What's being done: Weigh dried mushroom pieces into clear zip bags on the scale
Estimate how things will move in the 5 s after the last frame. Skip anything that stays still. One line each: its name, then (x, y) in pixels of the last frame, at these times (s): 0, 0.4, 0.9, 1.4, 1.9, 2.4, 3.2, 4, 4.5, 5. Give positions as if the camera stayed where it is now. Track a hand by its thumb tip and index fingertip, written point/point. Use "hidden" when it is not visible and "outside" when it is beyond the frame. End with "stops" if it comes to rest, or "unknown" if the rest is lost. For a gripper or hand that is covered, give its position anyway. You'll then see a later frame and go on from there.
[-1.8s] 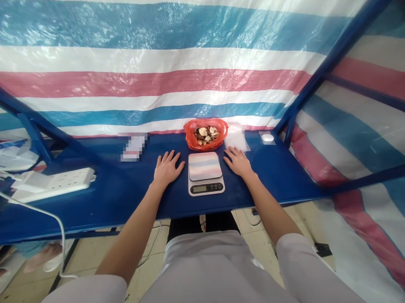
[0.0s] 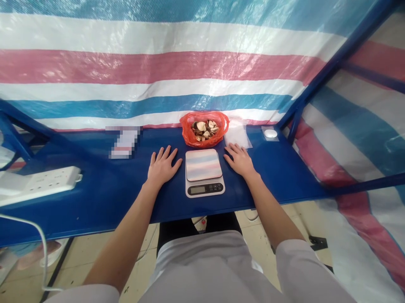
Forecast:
clear zip bag: (237, 136) (237, 136) (237, 136) (237, 136) (234, 131) (232, 131) (233, 132) (244, 125) (230, 133) (206, 146)
right hand: (225, 155)/(224, 148) (225, 156)/(224, 148) (225, 155)/(224, 148) (230, 143)/(228, 137) (228, 142)/(227, 140) (231, 137)/(230, 138) (231, 139)/(230, 139) (242, 127)/(240, 127) (232, 134)/(229, 133) (213, 144)/(210, 143)

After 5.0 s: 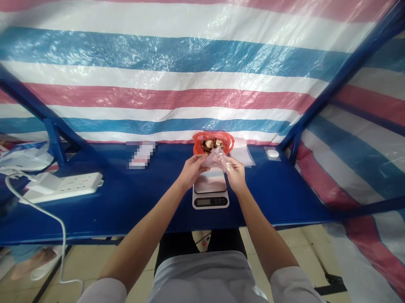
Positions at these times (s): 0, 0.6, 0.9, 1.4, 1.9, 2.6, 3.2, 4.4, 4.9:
clear zip bag: (216, 160) (201, 151) (195, 161) (194, 161) (193, 168) (193, 167) (195, 167) (199, 156) (200, 156)
left hand: (208, 154)/(207, 157) (197, 148)/(193, 143) (195, 151)/(196, 143) (198, 151)/(198, 148) (196, 147)/(197, 158) (203, 157)/(201, 160) (202, 161)/(200, 163) (206, 163)/(201, 145) (208, 162)/(202, 146)
right hand: (221, 159)/(218, 158) (221, 144)/(212, 147) (203, 143)/(202, 143) (204, 149)/(203, 148) (201, 156)/(199, 154) (200, 155)/(200, 158) (200, 157)/(201, 162) (205, 153)/(202, 153) (199, 153)/(198, 152)

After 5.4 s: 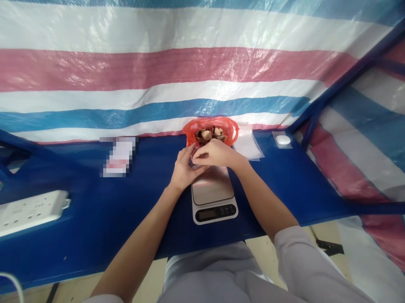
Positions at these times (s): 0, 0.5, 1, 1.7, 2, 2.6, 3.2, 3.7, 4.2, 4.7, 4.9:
clear zip bag: (194, 159) (192, 160) (192, 156) (193, 146) (190, 145) (191, 149) (193, 150) (195, 152) stops
handful of dried mushroom pieces: hidden hidden hidden hidden (206, 134) (204, 137) (208, 138) (200, 146) (194, 152) stops
left hand: (208, 165)/(197, 143) (205, 165)/(194, 142) (204, 163)/(194, 142) (202, 150)/(188, 130) (197, 150)/(186, 133) (199, 153)/(187, 136) (200, 155)/(190, 136) (203, 158)/(194, 138) stops
right hand: (195, 159)/(200, 163) (194, 160)/(196, 166) (193, 156)/(191, 160) (212, 135)/(209, 135) (206, 134)/(203, 132) (205, 135)/(203, 134) (211, 136)/(206, 133) (205, 144)/(197, 146) (200, 149)/(193, 152) (203, 141)/(200, 142) (203, 145)/(203, 151)

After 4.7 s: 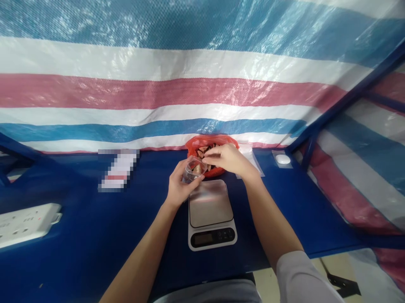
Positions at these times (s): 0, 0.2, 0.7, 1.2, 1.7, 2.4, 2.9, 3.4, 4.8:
clear zip bag: (194, 170) (195, 171) (192, 166) (191, 165) (184, 164) (187, 165) (187, 164) (187, 164) (190, 164)
handful of dried mushroom pieces: (197, 169) (198, 170) (193, 170) (187, 182) (185, 182) hidden hidden hidden hidden
left hand: (203, 176)/(194, 158) (203, 177)/(196, 157) (203, 173)/(193, 150) (199, 172)/(192, 149) (192, 167)/(181, 147) (196, 171)/(186, 151) (196, 170)/(188, 151) (196, 168)/(188, 151) (197, 171)/(192, 155)
right hand: (205, 160)/(202, 160) (204, 163)/(204, 169) (200, 158)/(199, 163) (205, 155)/(201, 155) (205, 163)/(206, 162) (204, 166)/(204, 165) (203, 154)/(203, 151) (204, 161)/(203, 156) (222, 158)/(216, 156)

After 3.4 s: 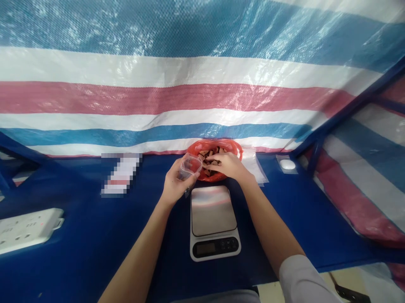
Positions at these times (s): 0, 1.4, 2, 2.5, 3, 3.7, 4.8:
clear zip bag: (189, 169) (193, 170) (193, 169) (194, 170) (193, 170) (198, 170) (195, 174)
pinch of dried mushroom pieces: hidden hidden (223, 157) (223, 158) (222, 157) (214, 158) (198, 171)
left hand: (198, 174)/(191, 156) (199, 177)/(194, 160) (199, 177)/(194, 160) (200, 177)/(195, 162) (200, 177)/(195, 160) (205, 179)/(202, 161) (205, 182)/(198, 158)
right hand: (206, 166)/(205, 161) (225, 163)/(219, 160) (223, 156)/(221, 156) (222, 154)/(218, 152) (221, 155)/(217, 152) (215, 150)/(213, 147) (198, 174)/(189, 171)

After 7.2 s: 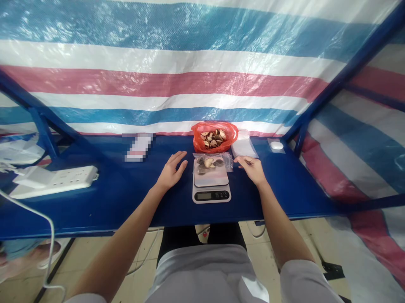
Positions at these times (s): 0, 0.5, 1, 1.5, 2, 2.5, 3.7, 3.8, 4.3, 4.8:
clear zip bag: (213, 163) (213, 163) (213, 163) (213, 163) (213, 163) (213, 163) (214, 165) (214, 165) (206, 158) (200, 152)
pinch of dried mushroom pieces: (217, 162) (217, 162) (217, 162) (217, 162) (217, 162) (217, 162) (220, 164) (219, 165) (206, 162) (201, 162)
left hand: (187, 163)/(188, 153) (187, 173)/(189, 163) (187, 173)/(186, 162) (187, 173)/(187, 162) (187, 173)/(187, 162) (187, 173)/(187, 162) (204, 166)/(207, 159) (204, 165)/(207, 159) (206, 142)/(207, 140) (200, 136)/(200, 139)
right hand: (237, 158)/(234, 161) (236, 169)/(235, 162) stops

